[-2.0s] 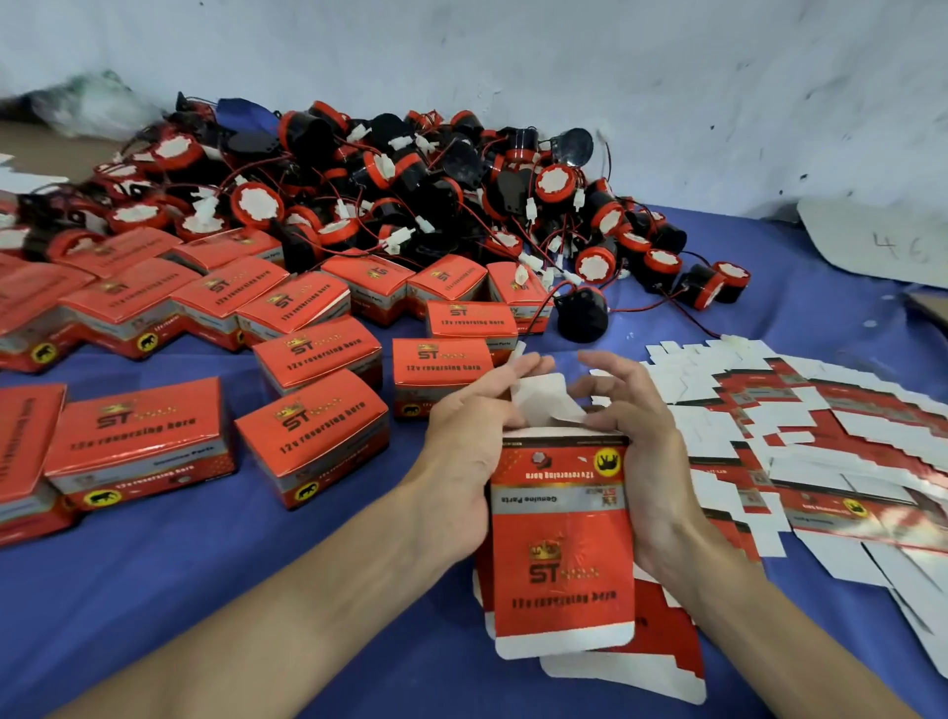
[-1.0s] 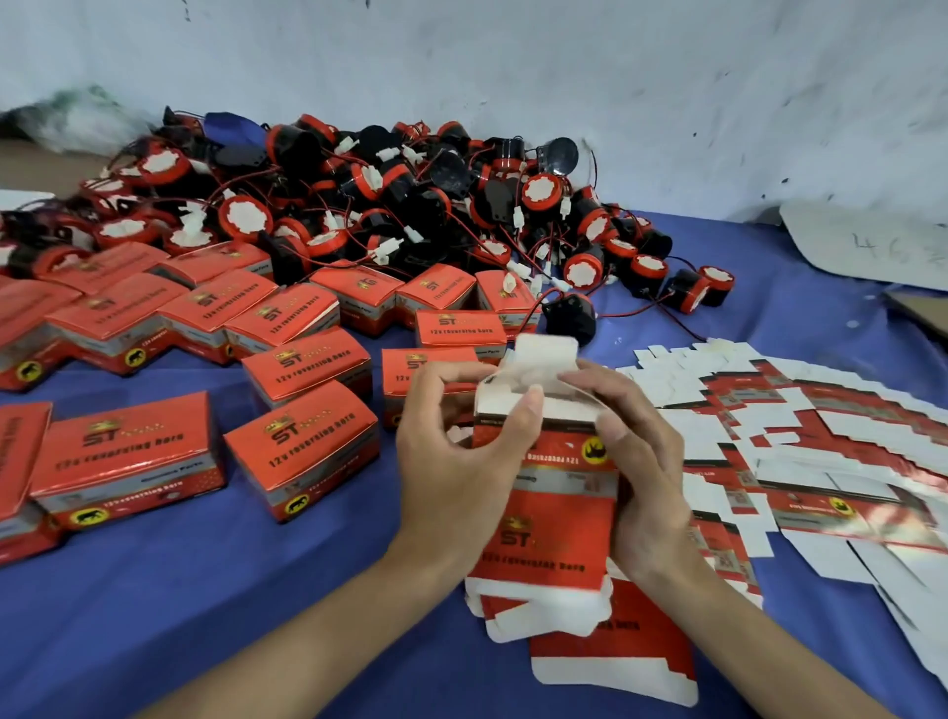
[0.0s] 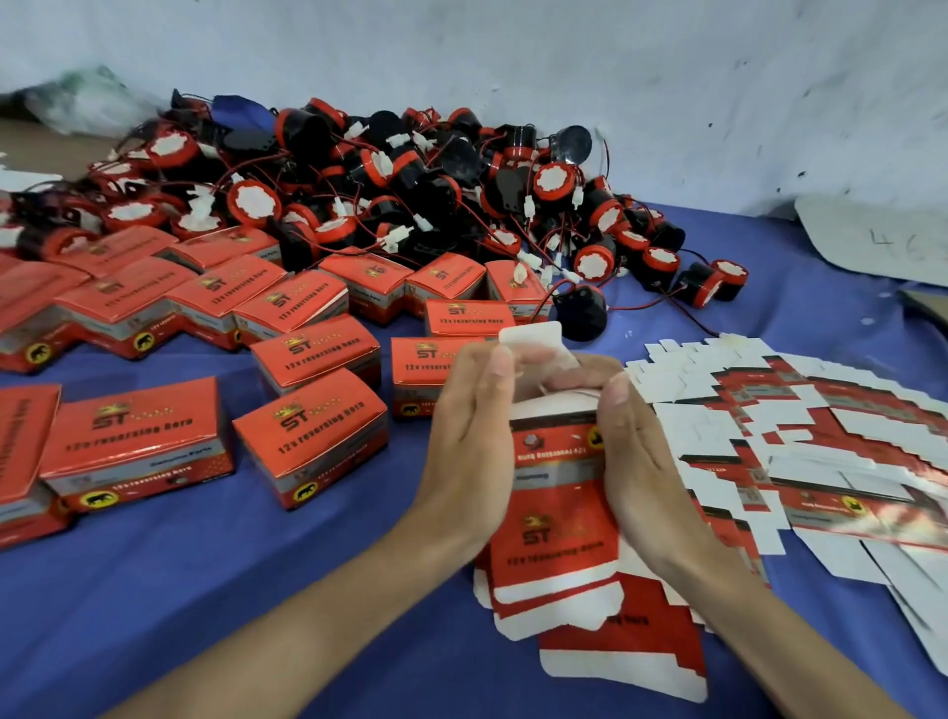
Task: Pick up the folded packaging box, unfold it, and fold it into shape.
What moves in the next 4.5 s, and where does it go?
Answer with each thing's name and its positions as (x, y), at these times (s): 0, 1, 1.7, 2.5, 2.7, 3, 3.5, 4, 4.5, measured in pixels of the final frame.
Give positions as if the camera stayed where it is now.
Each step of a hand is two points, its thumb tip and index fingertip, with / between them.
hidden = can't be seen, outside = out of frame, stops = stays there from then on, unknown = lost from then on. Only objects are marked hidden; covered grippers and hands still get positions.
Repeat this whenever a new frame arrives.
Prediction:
red packaging box: (555, 467) (573, 449) (572, 500) (580, 401) (550, 386) (583, 422) (551, 388) (540, 398) (534, 402)
left hand: (501, 341)/(552, 350) (561, 393)/(532, 347) (594, 427)/(583, 417) (512, 350)/(538, 362) (484, 341)/(513, 326) (544, 320)/(548, 333) (520, 395)/(504, 337) (513, 392)/(513, 364) (535, 396)/(514, 355)
right hand: (603, 372)/(537, 379) (640, 375)/(605, 327) (625, 387)/(584, 417) (560, 436)/(585, 442) (564, 404)/(622, 331) (564, 400)/(577, 363) (568, 398)/(555, 356) (563, 397)/(551, 361) (545, 419)/(535, 368)

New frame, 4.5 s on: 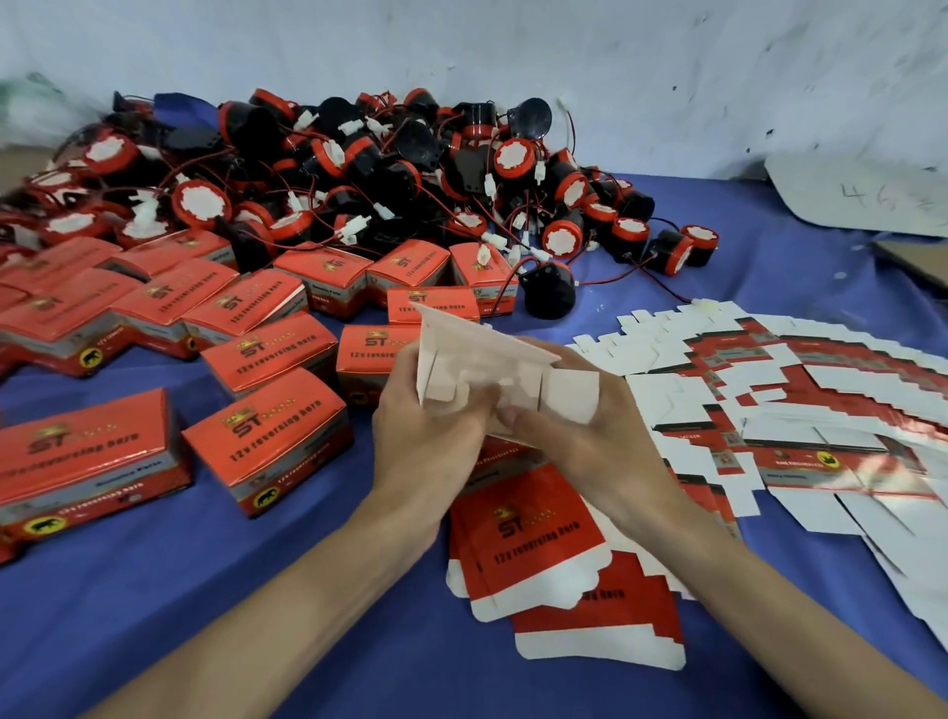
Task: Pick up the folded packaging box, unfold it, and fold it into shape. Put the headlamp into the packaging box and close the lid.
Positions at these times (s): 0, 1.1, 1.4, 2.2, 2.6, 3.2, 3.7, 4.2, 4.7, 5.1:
red packaging box: (496, 385) (499, 388) (479, 375) (497, 396) (486, 406) (492, 409) (490, 405) (475, 375) stops
red and black wired headlamp: (548, 291) (548, 291) (551, 292) (505, 269) (470, 357) (474, 389) (472, 396) hidden hidden hidden
left hand: (498, 380)/(473, 339) (525, 395)/(460, 349) (509, 387)/(422, 294) (461, 376)/(468, 334) (453, 354)/(438, 364) (505, 385)/(462, 342) (525, 400)/(458, 326) (519, 409)/(459, 328) (441, 337)/(446, 313) (450, 341)/(466, 314)
right hand: (506, 401)/(494, 351) (596, 230)/(573, 274) (506, 239)/(547, 269) (506, 326)/(491, 231) (485, 380)/(476, 317) (538, 392)/(482, 359) (478, 308)/(472, 323) (436, 399)/(443, 425) (441, 401)/(416, 411) (455, 418)/(448, 426)

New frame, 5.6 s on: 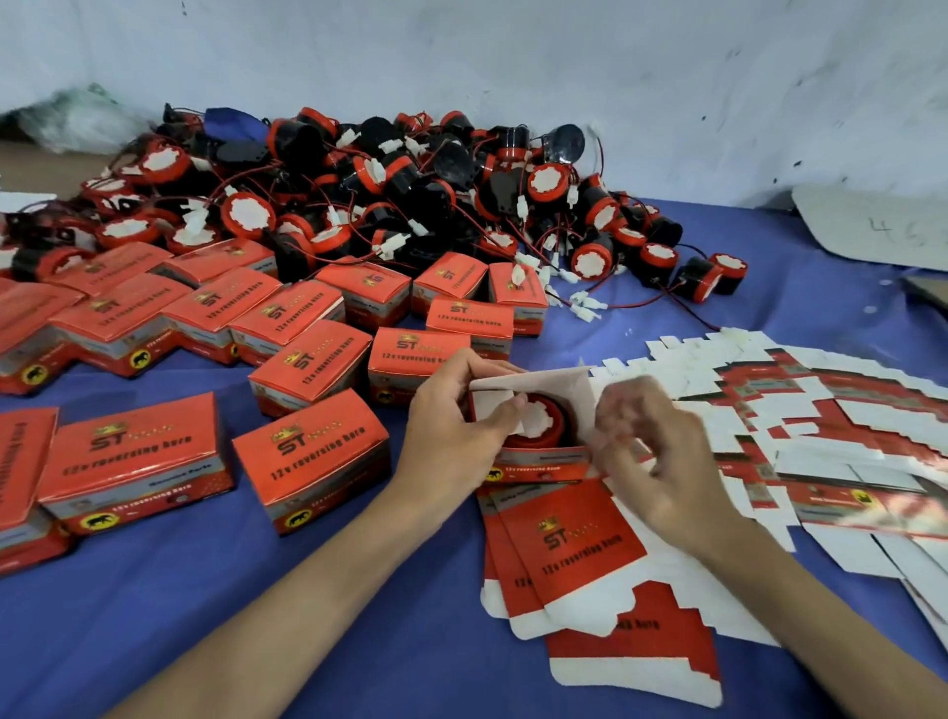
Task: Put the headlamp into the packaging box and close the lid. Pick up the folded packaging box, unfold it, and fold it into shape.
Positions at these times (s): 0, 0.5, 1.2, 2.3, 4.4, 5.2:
red packaging box: (533, 433) (531, 427) (539, 441) (404, 418) (357, 410) (357, 410)
red packaging box: (566, 529) (566, 529) (566, 529) (553, 486) (538, 472) (559, 459)
closed red ST box: (313, 458) (313, 458) (302, 451) (247, 476) (207, 497) (207, 497)
closed red ST box: (136, 461) (136, 461) (136, 461) (109, 465) (82, 475) (82, 475)
left hand: (520, 397)/(516, 385) (510, 382)/(520, 376) (530, 431)/(538, 385) (437, 446)/(424, 411) (515, 361)/(549, 384) (523, 404)/(490, 335)
right hand: (595, 421)/(595, 416) (595, 378)/(589, 354) (559, 429)/(555, 393) (532, 535)/(547, 416) (533, 491)/(564, 396) (581, 411)/(619, 354)

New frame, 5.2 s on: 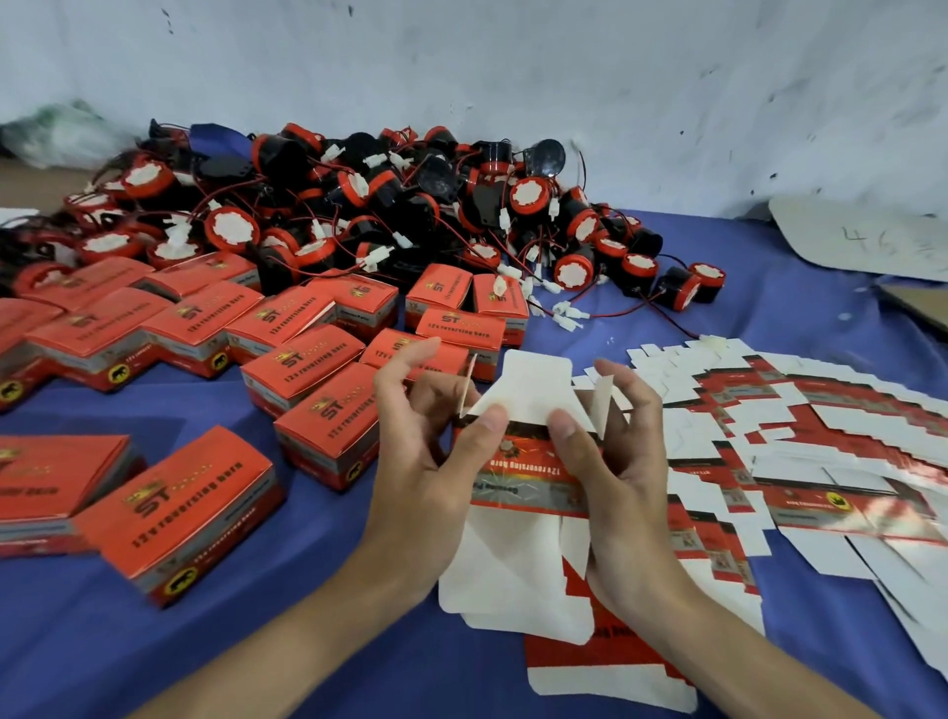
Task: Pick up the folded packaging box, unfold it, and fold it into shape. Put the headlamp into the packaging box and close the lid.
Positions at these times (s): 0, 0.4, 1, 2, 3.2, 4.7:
red packaging box: (526, 467) (524, 480) (512, 479) (520, 396) (473, 397) (477, 403)
red and black wired headlamp: (573, 270) (573, 270) (573, 270) (573, 270) (653, 373) (676, 321)
left hand: (497, 413)/(464, 345) (519, 417)/(542, 419) (479, 405)/(505, 406) (526, 426)/(496, 341) (488, 432)/(416, 301) (459, 407)/(466, 359)
right hand: (553, 419)/(590, 363) (548, 410)/(524, 403) (545, 428)/(528, 397) (526, 411)/(504, 401) (680, 430)/(689, 431) (683, 318)/(708, 306)

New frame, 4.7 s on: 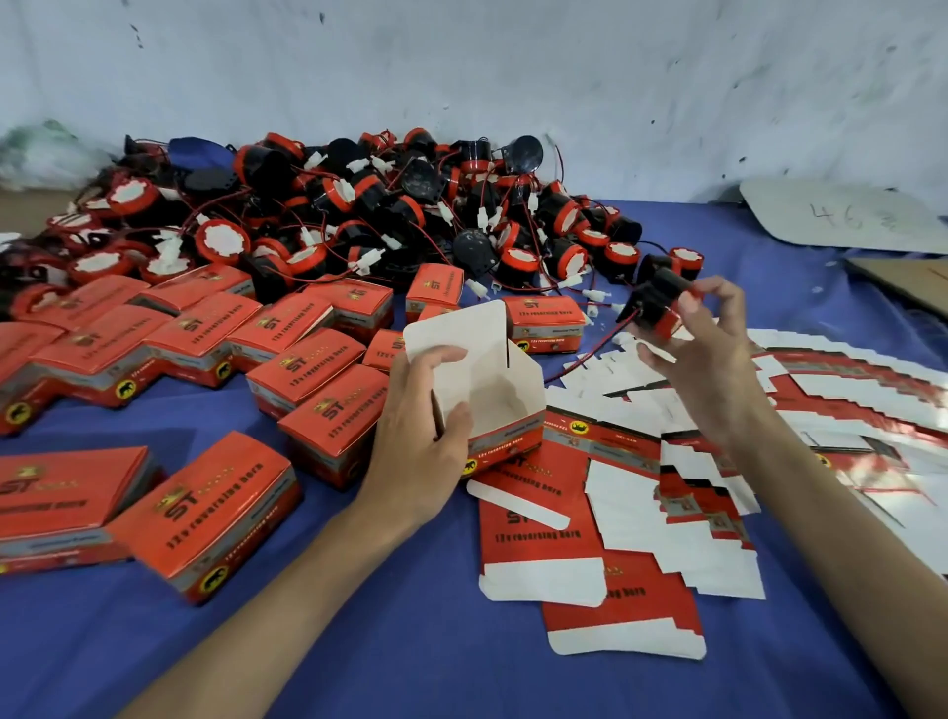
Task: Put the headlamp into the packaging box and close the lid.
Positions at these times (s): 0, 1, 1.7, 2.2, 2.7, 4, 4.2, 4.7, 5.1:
red packaging box: (481, 393) (488, 432) (487, 409) (480, 413) (474, 394) (494, 400) (490, 406) (501, 430) (505, 426)
red and black wired headlamp: (662, 302) (471, 370) (483, 409) (489, 416) hidden hidden hidden hidden hidden
left hand: (463, 399)/(467, 352) (461, 408)/(462, 339) (506, 404)/(476, 341) (516, 426)/(462, 350) (492, 433)/(457, 352) (472, 374)/(483, 348) (469, 369)/(482, 353) (474, 402)/(494, 390) (501, 427)/(506, 374)
right hand: (668, 300)/(690, 287) (471, 413)/(439, 313) (547, 373)/(559, 355) (480, 336)/(474, 339) (442, 412)/(452, 415) (450, 435)/(486, 466) (463, 372)/(467, 392) (538, 362)/(540, 332) (526, 416)/(513, 382)

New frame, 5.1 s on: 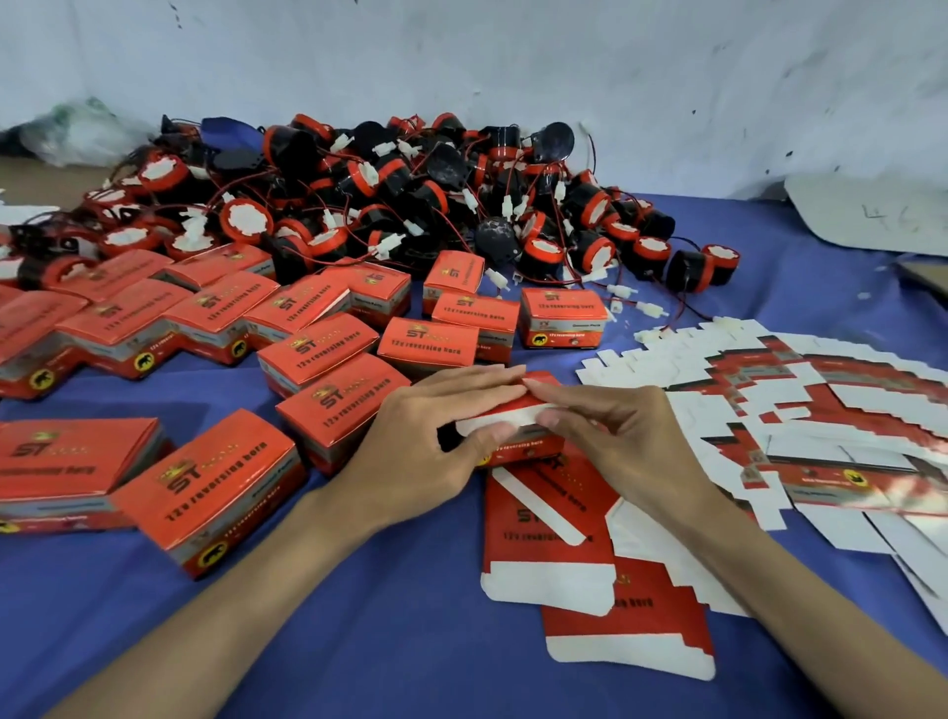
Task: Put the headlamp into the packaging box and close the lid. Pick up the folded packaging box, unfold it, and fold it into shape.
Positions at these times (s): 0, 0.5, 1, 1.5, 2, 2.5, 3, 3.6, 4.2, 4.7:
red packaging box: (341, 408) (341, 408) (341, 408) (341, 408) (341, 408) (254, 457) (194, 466) stops
red packaging box: (511, 420) (516, 429) (508, 430) (492, 417) (401, 431) (320, 444) (328, 421) stops
red packaging box: (570, 482) (570, 482) (570, 482) (570, 482) (571, 449) (630, 437) (584, 357) (547, 408) (558, 439) (616, 382)
closed red ST box: (210, 491) (210, 491) (210, 491) (210, 491) (210, 491) (115, 581) (69, 605) stops
left hand: (511, 421)/(519, 366) (505, 406)/(517, 370) (525, 442)/(523, 385) (516, 429)/(508, 386) (474, 422)/(464, 391) (416, 422)/(431, 389) (499, 330)/(507, 299) (514, 386)/(546, 366) (511, 449)/(543, 456) (525, 297)/(518, 275)
right hand: (538, 411)/(526, 375) (541, 405)/(537, 372) (540, 452)/(538, 395) (527, 443)/(517, 396) (521, 508)/(536, 397) (522, 470)/(508, 387) (668, 330)/(653, 315) (592, 364)/(594, 329) (616, 470)/(548, 365) (602, 349)/(615, 300)

